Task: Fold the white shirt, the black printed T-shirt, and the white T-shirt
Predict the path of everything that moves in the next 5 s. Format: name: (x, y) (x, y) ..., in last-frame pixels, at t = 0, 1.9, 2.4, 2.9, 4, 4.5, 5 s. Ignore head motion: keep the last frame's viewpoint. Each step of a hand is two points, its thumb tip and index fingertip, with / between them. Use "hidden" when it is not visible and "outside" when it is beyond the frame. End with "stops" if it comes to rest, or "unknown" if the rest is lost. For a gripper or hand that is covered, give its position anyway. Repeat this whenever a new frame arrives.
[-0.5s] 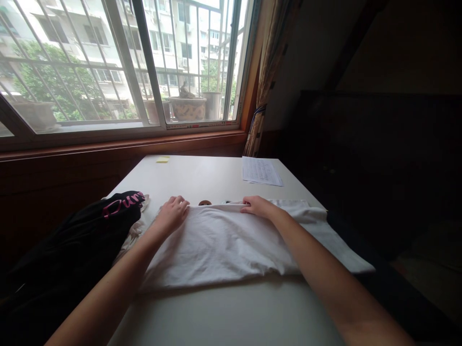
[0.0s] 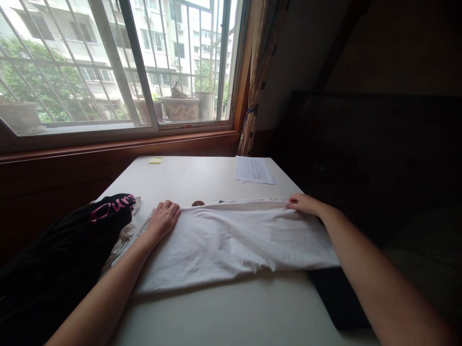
white T-shirt: (227, 240) (229, 240) (224, 267) (228, 275) stops
left hand: (180, 212)/(180, 211) (127, 294)/(146, 283) unknown
right hand: (287, 207)/(291, 207) (338, 247)/(342, 251) (358, 254)/(363, 257) (327, 218)/(327, 220) (300, 200)/(299, 197) (300, 199)/(298, 198) (294, 199)/(291, 198)

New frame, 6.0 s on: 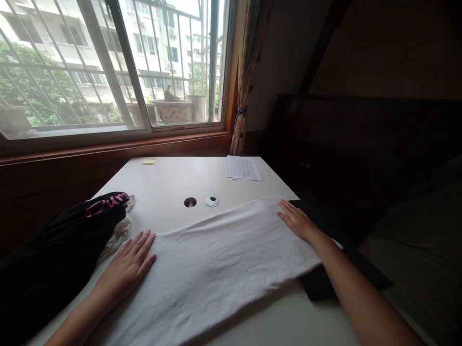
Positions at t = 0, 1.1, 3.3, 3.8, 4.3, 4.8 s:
white T-shirt: (217, 266) (217, 266) (218, 266) (217, 267) (203, 274) (172, 288)
left hand: (153, 257)/(155, 236) (123, 250)/(124, 238) (125, 249)/(128, 238) (124, 248)/(126, 236) (124, 251)/(122, 237) (121, 250)/(121, 237)
right hand: (280, 214)/(277, 204) (299, 216)/(303, 222) unknown

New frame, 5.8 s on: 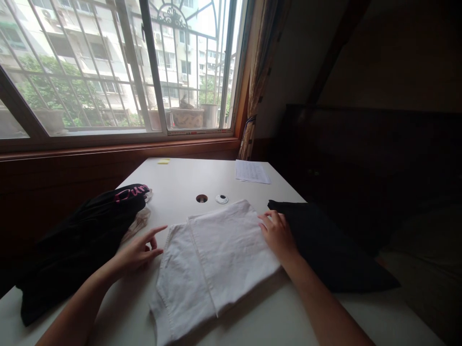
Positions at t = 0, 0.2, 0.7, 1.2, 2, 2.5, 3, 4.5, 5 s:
white T-shirt: (213, 261) (214, 262) (214, 262) (214, 263) (214, 260) (213, 262) (214, 267) (204, 266) (206, 268)
left hand: (163, 247)/(166, 227) (166, 243)/(174, 233) (171, 252)/(179, 233) (171, 238)/(176, 231) (197, 218)/(192, 220) (195, 219)/(191, 218) (192, 203)/(190, 199) (155, 226)/(157, 226) (169, 230)/(177, 225)
right hand: (260, 223)/(255, 217) (244, 233)/(242, 222) (241, 240)/(238, 225) (219, 282)/(210, 259) (226, 327)/(216, 294) (235, 300)/(230, 301) (240, 273)/(237, 274) outside (182, 336)/(186, 330)

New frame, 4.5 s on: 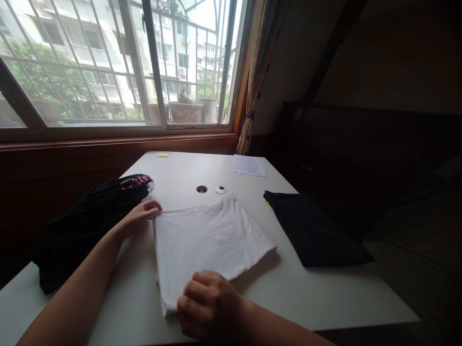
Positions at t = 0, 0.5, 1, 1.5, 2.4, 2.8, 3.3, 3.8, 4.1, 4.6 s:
left hand: (160, 212)/(161, 212) (172, 216)/(180, 211) (205, 243)/(209, 223) (202, 235)/(202, 217) (191, 226)/(192, 211) (181, 218)/(182, 208) (179, 216)/(181, 210) (177, 215)/(179, 209) (176, 214)/(177, 208) (173, 215)/(174, 211)
right hand: (178, 319)/(189, 317) (188, 299)/(191, 294) (241, 235)/(238, 218) (224, 231)/(221, 214) (231, 201)/(231, 194) (236, 204)/(235, 197) (242, 204)/(238, 201) (242, 215)/(239, 205) (251, 226)/(253, 221) (251, 214)/(251, 215)

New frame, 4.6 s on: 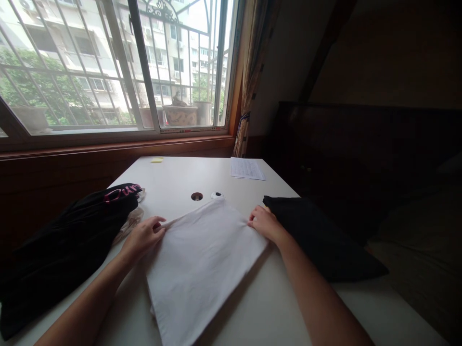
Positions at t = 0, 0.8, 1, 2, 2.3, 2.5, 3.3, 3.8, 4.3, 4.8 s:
white T-shirt: (204, 259) (193, 257) (193, 258) (202, 256) (206, 261) (207, 261) (207, 260) (220, 258) stops
left hand: (164, 228)/(166, 224) (153, 232)/(152, 233) (153, 231)/(151, 232) (159, 250)/(147, 256) (158, 272)/(146, 279) (165, 260)/(158, 265) (170, 250)/(175, 231) (179, 273)/(190, 260) (180, 240)/(183, 226) (181, 240)/(183, 228)
right hand: (250, 222)/(250, 224) (241, 232)/(251, 239) (245, 234)/(257, 243) (248, 214)/(249, 216) (248, 213)/(248, 209) (248, 213)/(248, 208) (243, 231)/(242, 209) (241, 216)/(245, 201) (241, 231)/(241, 208) (240, 230)/(237, 206)

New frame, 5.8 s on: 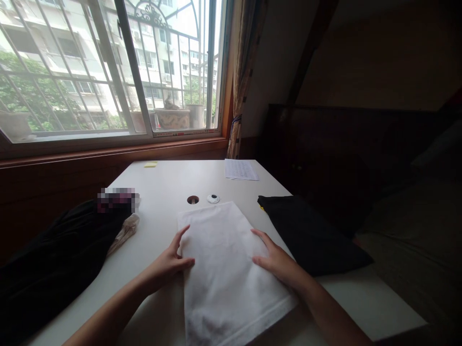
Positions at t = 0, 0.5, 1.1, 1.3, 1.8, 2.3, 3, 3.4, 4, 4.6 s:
white T-shirt: (226, 263) (244, 265) (286, 251) (289, 235) (230, 265) (229, 265) (232, 260) (267, 250) (310, 231) (309, 232)
left hand: (198, 258)/(189, 228) (218, 243)/(204, 213) (248, 214)/(229, 188) (252, 197)/(229, 172) (196, 246)/(178, 223) (199, 219)/(185, 205) (201, 218)/(192, 203) (225, 206)/(214, 189) (272, 198)/(249, 191) (287, 233)/(269, 209)
right hand: (256, 258)/(252, 230) (276, 264)/(272, 235) (316, 226)/(313, 204) (320, 213)/(317, 191) (275, 267)/(267, 240) (252, 238)/(250, 218) (262, 250)/(257, 227) (299, 231)/(297, 213) (339, 219)/(342, 213) (345, 227)/(346, 216)

